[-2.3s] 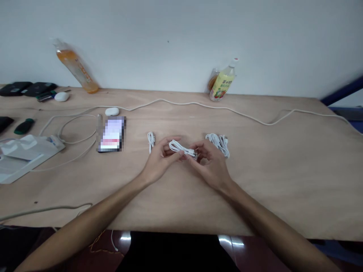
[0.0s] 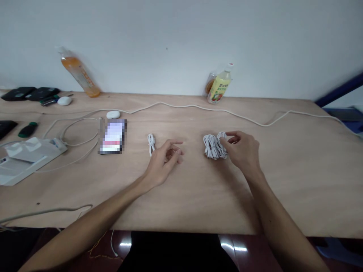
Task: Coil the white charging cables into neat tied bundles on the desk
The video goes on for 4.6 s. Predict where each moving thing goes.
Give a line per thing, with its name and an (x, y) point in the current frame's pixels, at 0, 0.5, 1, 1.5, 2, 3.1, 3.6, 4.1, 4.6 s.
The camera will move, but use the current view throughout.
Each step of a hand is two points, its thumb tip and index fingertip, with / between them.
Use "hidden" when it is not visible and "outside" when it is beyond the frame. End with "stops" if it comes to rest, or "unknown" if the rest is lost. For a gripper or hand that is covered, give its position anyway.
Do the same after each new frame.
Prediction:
coiled white charging cable: (151, 144) (151, 144) (151, 144) (152, 145) (170, 145) (176, 150) (178, 150) stops
left hand: (180, 151)/(183, 145) (176, 148)/(179, 142) (171, 144)/(174, 141) (153, 142)/(146, 150) (170, 145)/(166, 147) (181, 144)/(182, 142) (181, 144)/(183, 144) (184, 150)/(183, 147) (183, 150)/(184, 146)
right hand: (219, 138)/(221, 136) (220, 136)/(221, 138) (218, 138)/(221, 137) (221, 134)/(219, 134) (190, 152)/(186, 153) (178, 155)/(178, 154) (180, 154)/(180, 155) (183, 152)/(180, 158) (183, 152)/(181, 156)

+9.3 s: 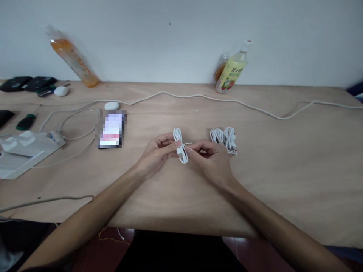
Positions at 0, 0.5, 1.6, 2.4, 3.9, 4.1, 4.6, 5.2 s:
coiled white charging cable: (180, 146) (179, 152) (177, 164) stops
left hand: (186, 143)/(183, 142) (186, 146)/(177, 141) (187, 150)/(187, 146) (187, 148)/(183, 156) (182, 147)/(182, 155) stops
right hand: (185, 149)/(185, 154) (189, 147)/(186, 153) (196, 140)/(198, 146) (186, 148)/(185, 152) stops

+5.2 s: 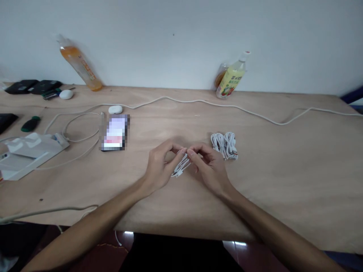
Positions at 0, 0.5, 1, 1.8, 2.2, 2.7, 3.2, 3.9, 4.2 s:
white twist tie: (187, 150) (189, 161) (189, 150) (185, 143) (185, 144) (186, 145) (185, 143) stops
left hand: (185, 150)/(185, 155) (188, 152)/(182, 162) (190, 151)/(181, 163) (185, 147)/(178, 158) (185, 148)/(180, 157) (184, 148)/(180, 158) (184, 146)/(177, 156) (187, 149)/(180, 156) (188, 149)/(182, 156)
right hand: (187, 150)/(186, 156) (189, 152)/(189, 157) (193, 146)/(193, 150) (187, 153)/(183, 156) (187, 154)/(183, 157) (188, 154)/(181, 155) (189, 152)/(187, 156) (189, 152)/(187, 157) (188, 153)/(187, 160)

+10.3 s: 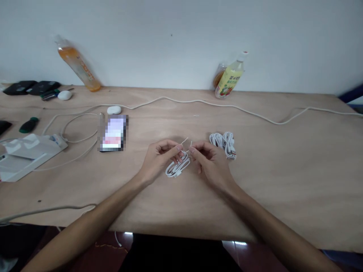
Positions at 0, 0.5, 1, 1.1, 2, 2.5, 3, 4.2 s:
white twist tie: (185, 148) (187, 150) (187, 150) (187, 149) (186, 147) (188, 146) (195, 146) (190, 146)
left hand: (184, 147)/(182, 152) (185, 145)/(180, 157) (186, 147)/(180, 155) (185, 146)/(179, 155) (187, 149)/(180, 156) (181, 145)/(178, 151) (189, 171)/(178, 159) (180, 175)/(185, 170)

